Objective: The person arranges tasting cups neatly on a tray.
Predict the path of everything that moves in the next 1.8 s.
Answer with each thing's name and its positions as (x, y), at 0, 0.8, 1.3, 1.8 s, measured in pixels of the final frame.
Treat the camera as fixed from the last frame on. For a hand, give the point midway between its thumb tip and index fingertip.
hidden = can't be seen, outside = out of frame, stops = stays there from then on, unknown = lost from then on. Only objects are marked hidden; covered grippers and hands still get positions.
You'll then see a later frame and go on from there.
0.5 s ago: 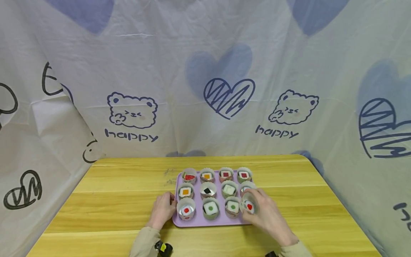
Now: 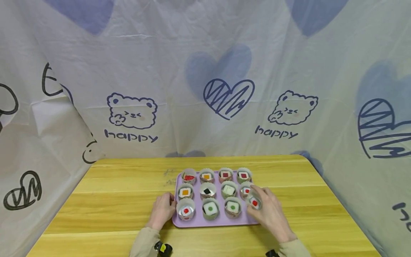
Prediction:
tasting cup with red-topped piece: (254, 201) (253, 206) stops
right hand: (246, 193) (246, 200) stops

